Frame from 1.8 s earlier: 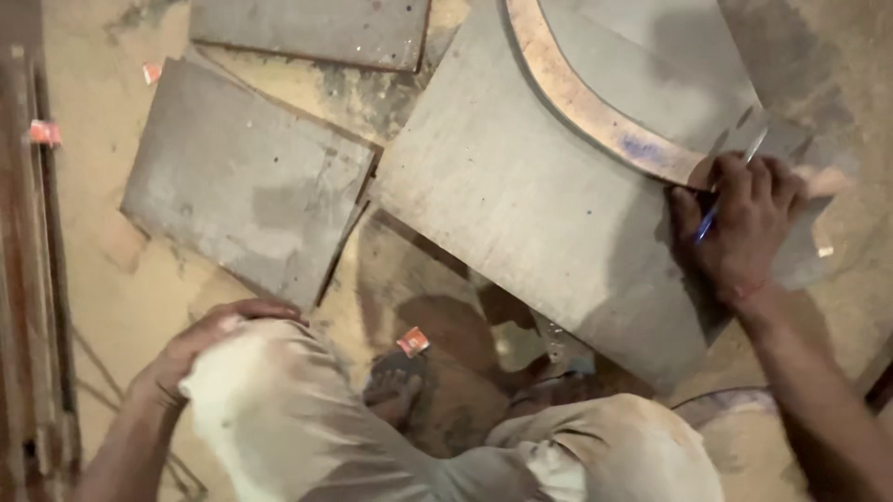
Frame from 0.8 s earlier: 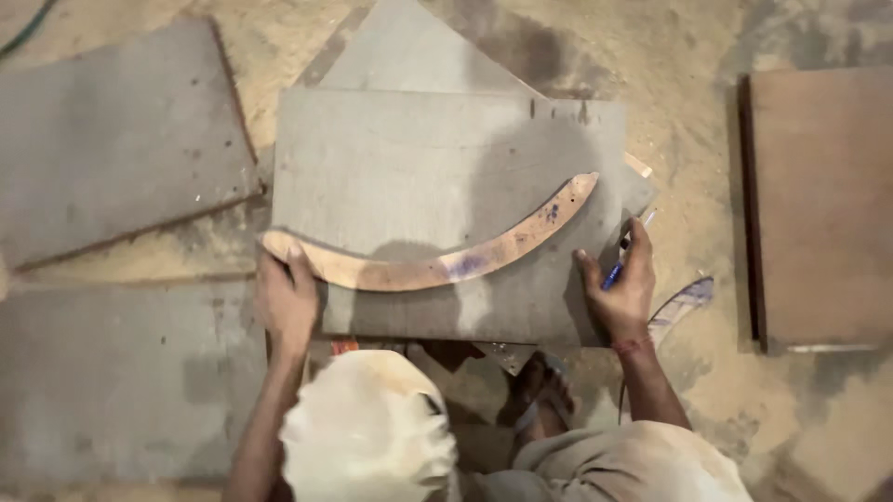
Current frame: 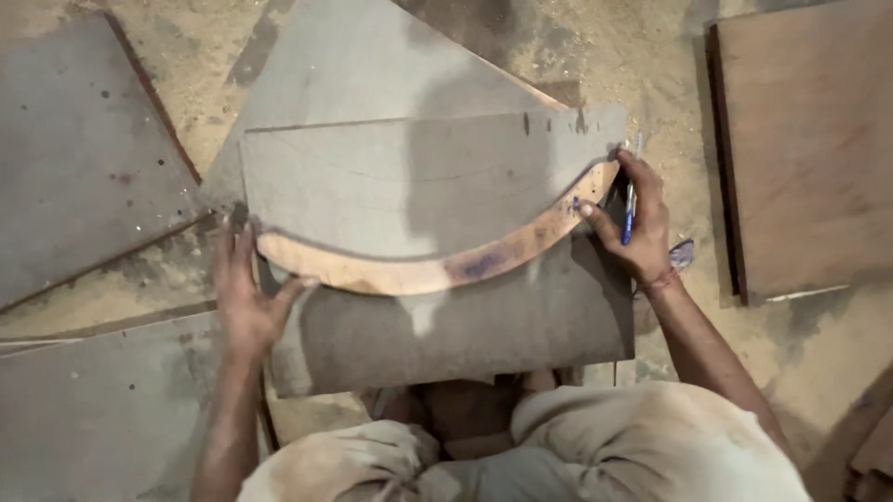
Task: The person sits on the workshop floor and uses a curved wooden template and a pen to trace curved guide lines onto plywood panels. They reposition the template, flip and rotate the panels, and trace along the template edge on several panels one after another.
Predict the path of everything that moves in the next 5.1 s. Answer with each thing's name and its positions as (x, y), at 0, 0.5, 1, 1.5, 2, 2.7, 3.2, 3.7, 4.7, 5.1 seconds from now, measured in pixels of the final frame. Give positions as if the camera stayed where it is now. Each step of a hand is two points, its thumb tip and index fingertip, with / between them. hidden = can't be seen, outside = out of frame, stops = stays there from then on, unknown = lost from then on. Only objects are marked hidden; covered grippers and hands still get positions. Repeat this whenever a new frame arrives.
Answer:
curved wooden template: (449, 271) (455, 238) (452, 246) (466, 247) (469, 249) (464, 244) (455, 240) (449, 242) (462, 246) (455, 240)
blue ballpoint pen: (632, 195) (641, 179) (649, 199) (650, 211) (660, 238) (657, 214) (651, 201) (644, 191) (646, 219) (634, 217)
left hand: (311, 284)/(246, 228) (311, 245)/(245, 190) (313, 253)/(248, 195) (326, 238)/(247, 180) (327, 244)/(251, 188) (324, 241)/(246, 185) (318, 239)/(251, 191) (311, 245)/(247, 196) (318, 242)/(252, 195) (321, 241)/(249, 189)
right hand: (584, 207)/(625, 155) (593, 186)/(628, 144) (604, 207)/(638, 168) (615, 203)/(608, 185) (615, 206)/(624, 187) (618, 215)/(645, 191) (609, 205)/(641, 168) (596, 203)/(632, 164) (589, 215)/(624, 187) (568, 206)/(603, 178)

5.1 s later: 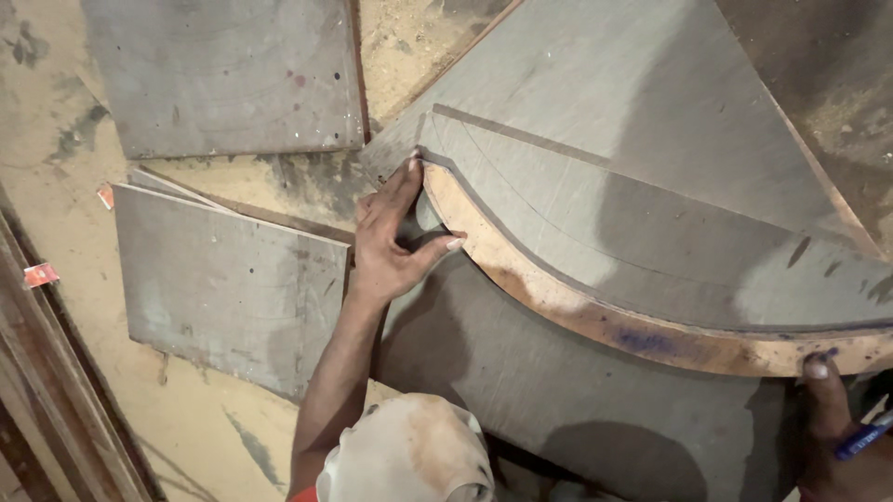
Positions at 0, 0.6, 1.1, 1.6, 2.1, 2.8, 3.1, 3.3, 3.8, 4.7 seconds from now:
blue ballpoint pen: (871, 435) (880, 419) outside outside (826, 316) (476, 104) (476, 113) (503, 134) (564, 241) (633, 303)
left hand: (460, 249)/(413, 166) (457, 242)/(414, 169) (491, 302)/(469, 216) (592, 421)/(626, 342) (585, 414)/(627, 332) (583, 411)/(627, 336) (586, 407)/(627, 336) (585, 417)/(624, 337) (584, 416)/(626, 337) (585, 413)/(622, 343)
right hand: (776, 356)/(855, 348) (811, 366)/outside (819, 367)/outside (815, 361)/outside (786, 308)/(779, 245) (454, 131)/(442, 124) (456, 140)/(449, 141) (486, 150)/(472, 154) (543, 254)/(527, 242) (596, 308)/(587, 298)

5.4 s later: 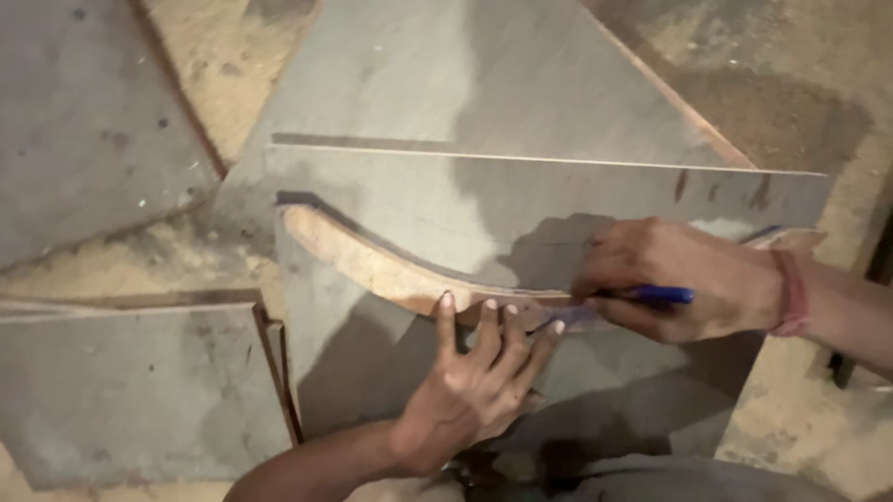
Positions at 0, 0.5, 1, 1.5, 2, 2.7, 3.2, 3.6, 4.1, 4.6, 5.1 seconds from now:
curved wooden template: (537, 311) (514, 312) (507, 315) (509, 312) (509, 312) (511, 310) (516, 310) (537, 302) (530, 298) (552, 304) (550, 299)
blue ballpoint pen: (635, 293) (749, 272) (868, 240) outside (873, 235) outside outside outside (878, 306) (745, 381) (710, 376)
left hand: (544, 402)/(552, 322) (538, 397)/(554, 326) (540, 404)/(553, 330) (540, 406)/(551, 332) (542, 409)/(552, 333) (546, 399)/(554, 329) (535, 394)/(550, 330) (478, 351)/(549, 313) (441, 277)/(529, 300) (487, 264)/(569, 306) (545, 295)/(562, 300)
right hand: (600, 310)/(583, 302) (714, 288)/(693, 283) (821, 260)/(772, 247) (849, 232)/(818, 226) (829, 249)/(803, 252) (866, 229)/(834, 222) outside (879, 284)/(882, 265) (851, 272)/(853, 255) (738, 340)/(747, 334) (699, 334)/(703, 328)

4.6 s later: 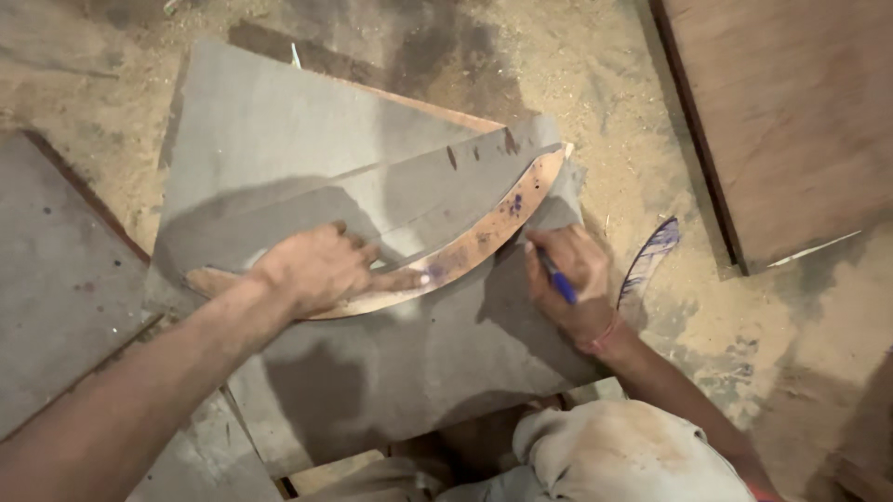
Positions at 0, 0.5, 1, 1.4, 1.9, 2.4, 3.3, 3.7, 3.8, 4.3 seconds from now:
curved wooden template: (412, 279) (412, 277) (424, 267) (434, 270) (421, 277) (422, 278) (415, 279) (381, 297) (385, 298) (389, 328)
blue ballpoint pen: (551, 273) (532, 282) (396, 350) (392, 353) (388, 356) (384, 360) (602, 206) (555, 197) (557, 201) (566, 254)
left hand: (345, 264)/(428, 276) (400, 273)/(428, 276) (449, 266)/(406, 245) (416, 287)/(391, 266) (399, 302)/(395, 278) (396, 274)/(402, 253) (361, 267)/(389, 248) (222, 297)/(153, 275) (226, 299)/(154, 281) (251, 343)/(187, 323)
right hand: (533, 245)/(533, 238) (513, 255)/(508, 248) (380, 332)/(367, 323) (399, 310)/(388, 308) (383, 306)/(368, 303) (365, 343)/(349, 338) (567, 196)/(571, 171) (529, 200)/(544, 168) (531, 200)/(548, 169) (538, 231)/(552, 206)

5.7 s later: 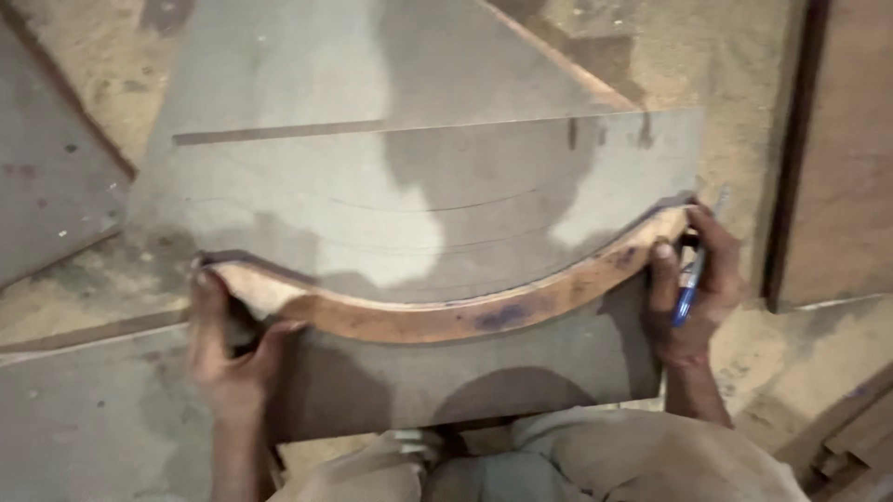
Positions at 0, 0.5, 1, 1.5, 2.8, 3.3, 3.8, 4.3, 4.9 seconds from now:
curved wooden template: (467, 319) (477, 308) (475, 306) (479, 306) (476, 300) (478, 303) (466, 311) (476, 305) (484, 292)
left hand: (295, 316)/(207, 273) (315, 303)/(212, 248) (310, 288)/(206, 232) (308, 291)/(224, 244) (306, 288)/(214, 239) (304, 290)/(206, 235) (303, 296)/(202, 247) (308, 292)/(211, 247) (478, 367)/(467, 308)
right hand: (662, 245)/(696, 214) (655, 255)/(692, 225) (661, 243)/(697, 216) (669, 228)/(706, 198) (647, 242)/(690, 214) (644, 245)/(693, 212) (632, 246)/(700, 212) (639, 244)/(702, 215) (640, 238)/(700, 208)

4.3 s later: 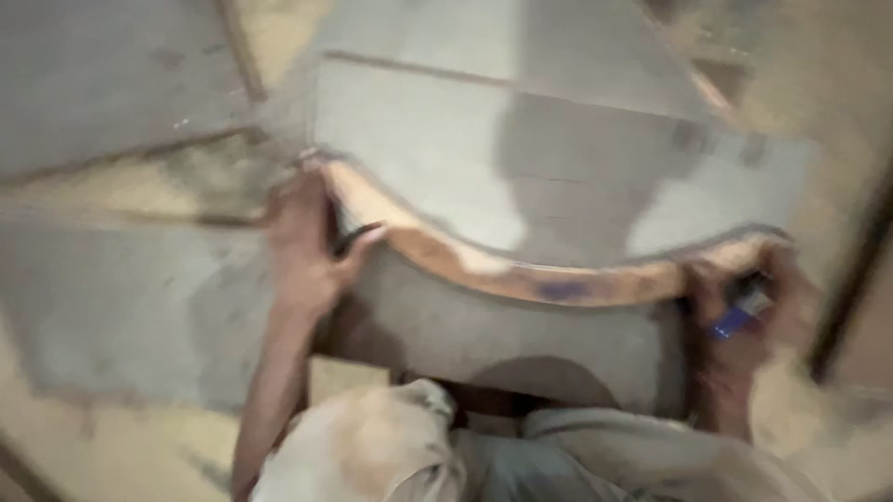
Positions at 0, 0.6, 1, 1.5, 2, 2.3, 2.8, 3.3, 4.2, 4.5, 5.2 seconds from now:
curved wooden template: (530, 284) (536, 278) (542, 275) (531, 276) (527, 275) (531, 279) (521, 283) (527, 289) (519, 291) (518, 290) (512, 292)
blue ballpoint pen: (751, 304) (758, 290) (763, 286) (513, 149) (362, 111) (414, 154) (515, 255) (636, 289) (830, 236) (853, 222) (881, 214)
left hand: (382, 232)/(316, 166) (514, 344)/(522, 284) (523, 359)/(541, 285) (520, 347)/(543, 285) (514, 315)/(545, 280) (514, 333)/(543, 285) (519, 360)/(535, 295) (514, 361)/(536, 297) (515, 360)/(538, 303) stops
right hand: (697, 272)/(770, 258) (700, 266)/(771, 250) (711, 266)/(770, 253) (459, 165)/(451, 142) (339, 149)/(333, 141) (386, 176)/(372, 165) (489, 263)/(476, 249) (607, 298)/(603, 281) (775, 260)/(755, 247) (789, 251)/(773, 236) (803, 247)/(787, 232)

